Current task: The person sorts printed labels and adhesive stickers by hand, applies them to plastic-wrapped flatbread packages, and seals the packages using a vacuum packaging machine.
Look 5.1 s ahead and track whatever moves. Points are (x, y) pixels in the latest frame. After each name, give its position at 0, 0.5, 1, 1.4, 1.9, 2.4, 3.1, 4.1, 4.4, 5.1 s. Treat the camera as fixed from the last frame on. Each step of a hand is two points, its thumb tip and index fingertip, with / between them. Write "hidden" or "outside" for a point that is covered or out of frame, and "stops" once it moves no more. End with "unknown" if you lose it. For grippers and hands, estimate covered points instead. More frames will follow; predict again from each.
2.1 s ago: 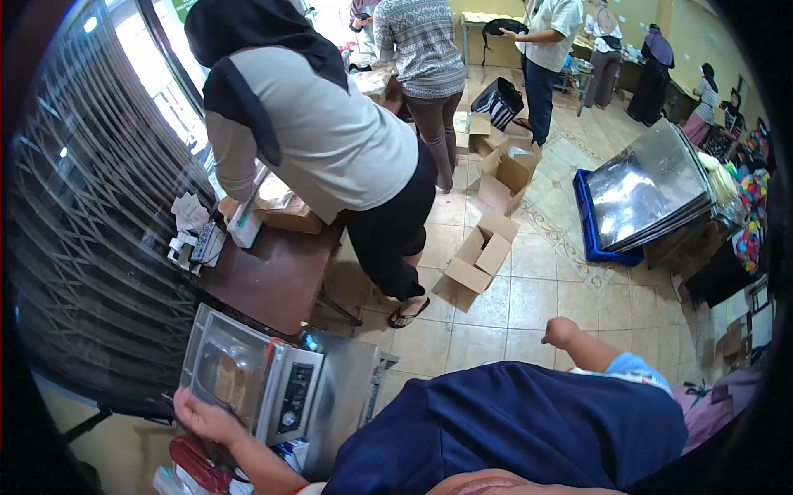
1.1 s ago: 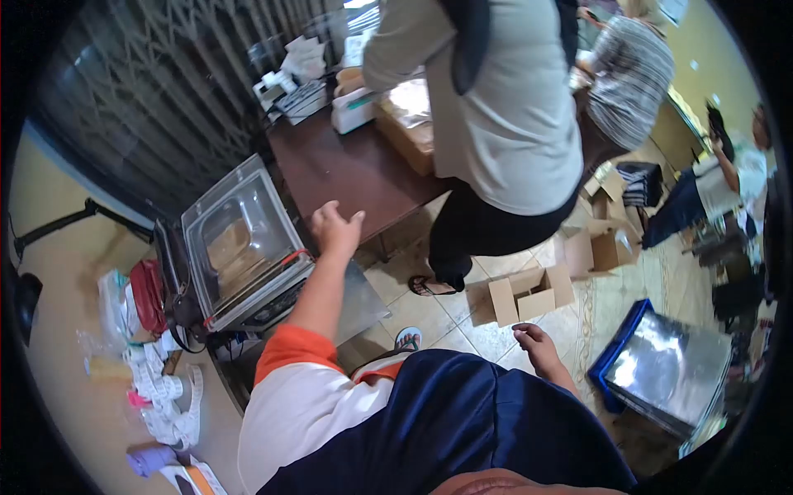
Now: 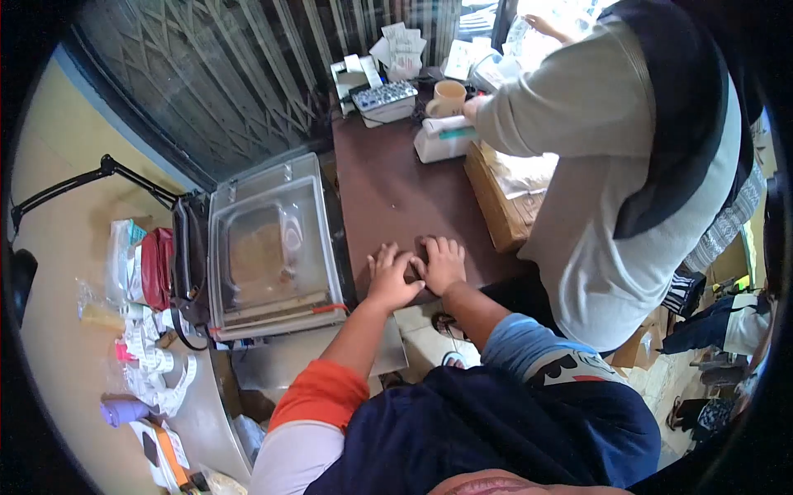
stack of printed paper labels: hidden (463, 1) (463, 1) (404, 145) (377, 210) (378, 236) (378, 244) (374, 287) (333, 329) (279, 382)
left hand: (417, 282)/(409, 255) (291, 286)/(270, 255) (289, 280)/(273, 253) (290, 279)/(274, 253) (314, 248)/(299, 239) (309, 251)/(316, 247) (353, 298)/(354, 298) (292, 349)/(303, 338) (331, 336)/(318, 312) (249, 412)/(243, 408)
right hand: (417, 258)/(425, 241) (412, 256)/(426, 241) (454, 155)/(408, 151) (391, 145)/(373, 131) (364, 230)/(353, 212) (379, 246)/(361, 237) (384, 249)/(369, 252) (371, 280)/(366, 289) (331, 321)/(333, 333) (270, 390)/(271, 386)

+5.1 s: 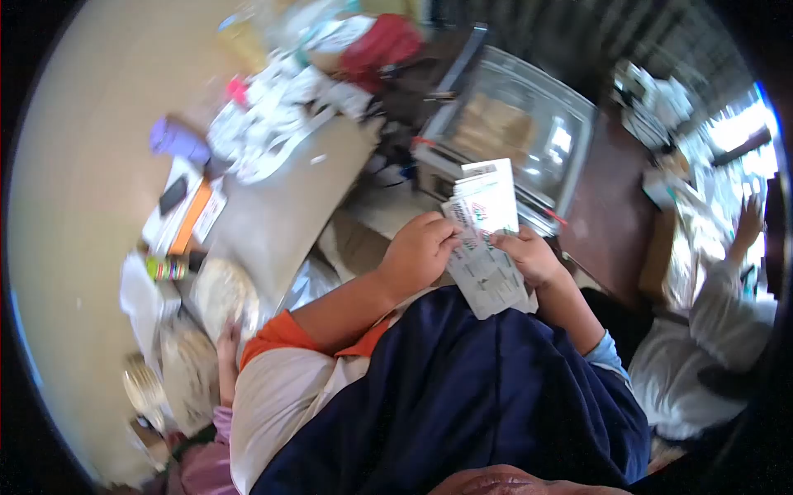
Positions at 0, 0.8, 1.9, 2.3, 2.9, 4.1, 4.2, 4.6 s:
stack of printed paper labels: (488, 239) (274, 246) (249, 246) (260, 217) (291, 212) (302, 215) stops
long white sticker strip: (266, 136) (266, 136) (266, 136) (266, 136) (266, 136) (266, 136) (284, 140) (277, 131)
left hand: (458, 245)/(456, 237) (251, 268)/(229, 254) (224, 259)/(178, 239) (243, 233)/(227, 211) (255, 230)/(258, 224) (270, 196)/(261, 180) (272, 171)/(263, 158) (253, 138)/(255, 130)
right hand: (493, 240)/(481, 236) (256, 266)/(256, 255) (247, 263)/(245, 256) (269, 219)/(268, 217) (296, 211)/(290, 184) (314, 199)/(324, 179) (323, 200)/(329, 187) (350, 192)/(349, 187)

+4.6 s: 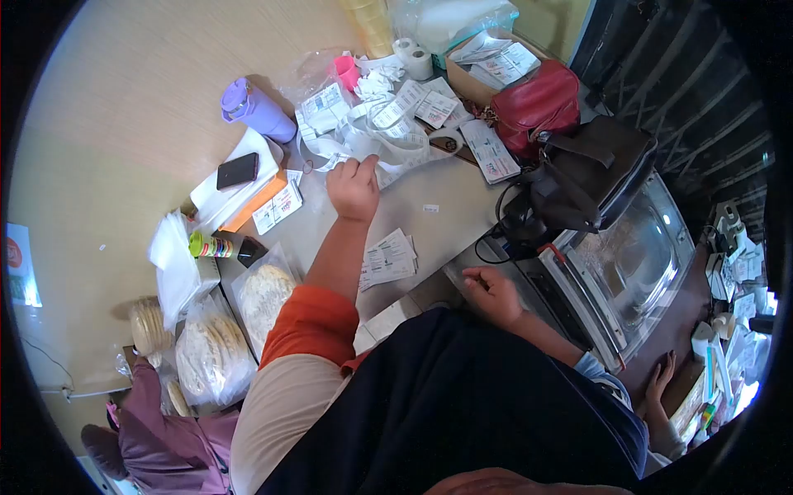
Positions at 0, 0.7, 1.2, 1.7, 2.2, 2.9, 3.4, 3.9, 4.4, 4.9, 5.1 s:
long white sticker strip: (390, 151) (390, 177) (430, 179) (428, 192) (458, 184) (449, 207) stops
printed paper label: hidden hidden (385, 211) (385, 211) (377, 227) (372, 249) (372, 245) (370, 257) (366, 265) (359, 265) (354, 274)
left hand: (369, 168)/(375, 160) (365, 219)/(359, 208) (383, 259)/(378, 248) (415, 267)/(398, 237) (407, 270)/(386, 253) (402, 270)/(389, 257) (400, 266)/(387, 255) (393, 269)/(385, 258) (341, 267)/(351, 279) (351, 277)/(343, 269) (337, 283)/(334, 273)
right hand: (469, 283)/(468, 273) (384, 212)/(381, 221) (425, 209)/(428, 218) (435, 222)/(442, 226) (459, 214)/(464, 216) (475, 287)/(469, 277) (472, 282)/(474, 275) (423, 265)/(424, 260) (358, 271)/(366, 269) (367, 277)/(361, 270) (369, 277)/(362, 264)

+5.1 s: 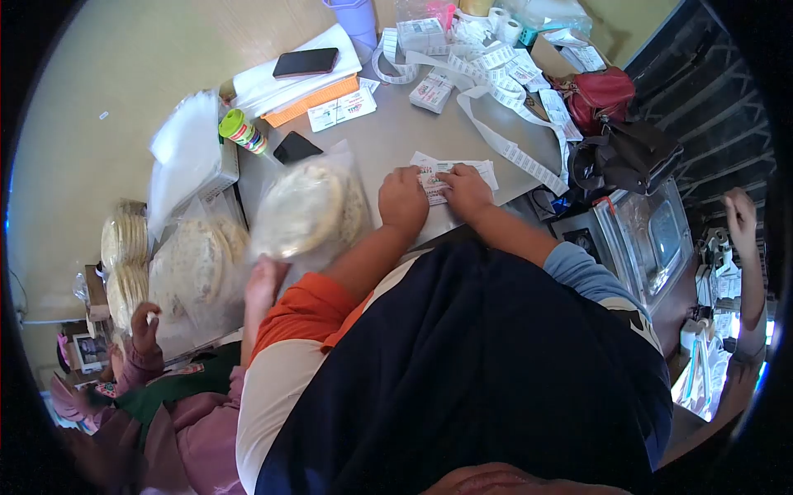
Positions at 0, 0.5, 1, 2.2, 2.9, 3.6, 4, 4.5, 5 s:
long white sticker strip: (506, 147) (506, 147) (500, 125) (495, 147) (492, 145) (488, 139) (481, 118) stops
printed paper label: (446, 177) (457, 175) (465, 174) (465, 174) (462, 173) (448, 137) (258, 242) (297, 281) (300, 215)
left hand: (423, 184)/(420, 173) (440, 205)/(435, 182) (439, 194)/(436, 176) (448, 182)/(441, 184) (461, 193)/(433, 184) (427, 158)/(422, 146) (255, 269)/(263, 270) (311, 305)/(317, 303) (331, 269)/(325, 266)
right hand: (446, 191)/(439, 178) (446, 190)/(442, 180) (509, 150)/(514, 143) (484, 190)/(487, 195) (481, 187)/(487, 196) (475, 196)/(483, 198) (465, 193)/(471, 193) (454, 195)/(460, 192) (454, 200)/(462, 198)

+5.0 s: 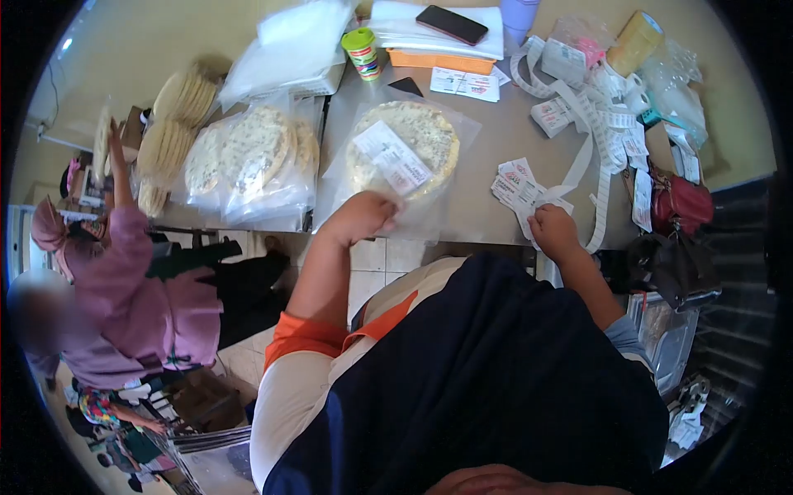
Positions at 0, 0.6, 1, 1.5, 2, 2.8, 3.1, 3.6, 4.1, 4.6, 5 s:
long white sticker strip: (580, 163) (583, 171) (585, 172) (582, 174) (587, 182) (617, 182) (606, 180) (586, 194) (595, 203) (591, 203) (585, 192)
printed paper label: (392, 157) (394, 158) (395, 138) (395, 134) (553, 242) (675, 369) (673, 368) stops
flatbread in clear plastic bag: (404, 150) (404, 150) (404, 150) (404, 150) (461, 130) (666, 373) (665, 371) (668, 361) stops
left hand: (395, 222)/(389, 216) (375, 211)/(367, 202) (424, 205)/(420, 159) (325, 153)/(315, 158) (398, 68)/(402, 79) (666, 343)/(661, 343) (660, 337)/(651, 333) (577, 197)/(571, 190) (553, 237)/(558, 221) (549, 226)/(550, 219) (523, 195)/(521, 193)
right hand: (531, 221)/(536, 223) (535, 225)/(537, 226) (534, 226)/(538, 227) (532, 226)/(536, 227) (530, 235)/(529, 234) (531, 225)/(530, 220) (528, 225)/(526, 219) (538, 223)/(536, 224) (565, 215)/(553, 222) (565, 217)/(553, 226) (547, 226)/(546, 235)

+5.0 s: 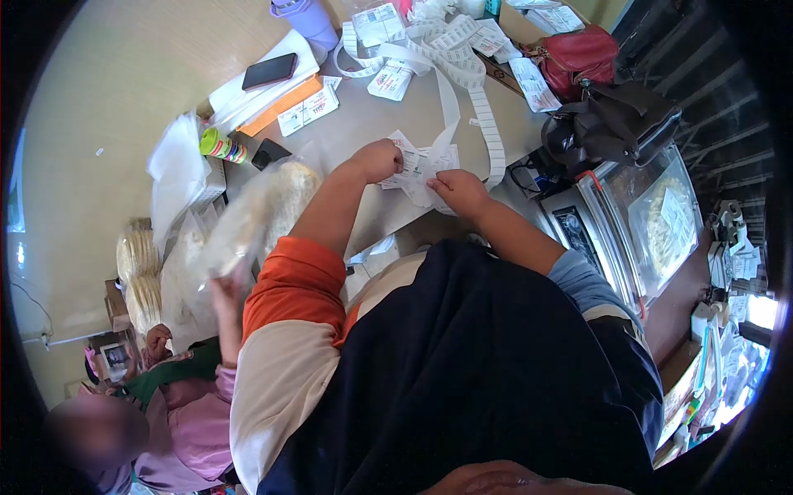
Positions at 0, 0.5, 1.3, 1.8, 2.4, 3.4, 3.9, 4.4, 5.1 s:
long white sticker strip: (449, 126) (449, 126) (440, 115) (425, 104) (422, 107) (418, 107) (420, 108) (420, 111) (445, 118)
printed paper label: (675, 215) (675, 215) (675, 215) (531, 217) (320, 227) (612, 253) (612, 253) (612, 253) hidden
printed paper label: (424, 161) (424, 161) (374, 162) (376, 164) (266, 240) (256, 230) (258, 219) (259, 205) (214, 200)
flatbread in clear plastic bag: (245, 229) (245, 229) (245, 229) (245, 229) (245, 229) (245, 229) (245, 229) (245, 229) (227, 200)
left hand: (397, 170)/(397, 168) (392, 167)/(382, 137) (361, 142)/(360, 133) (372, 161)/(371, 147) (280, 262)/(280, 253) (274, 249)/(275, 237) (304, 261)/(278, 235) (280, 287)/(266, 282) (180, 192)/(191, 200)
right hand: (429, 183)/(440, 189) (429, 182)/(440, 187) (421, 195)/(428, 193) (419, 194)/(426, 190) stops

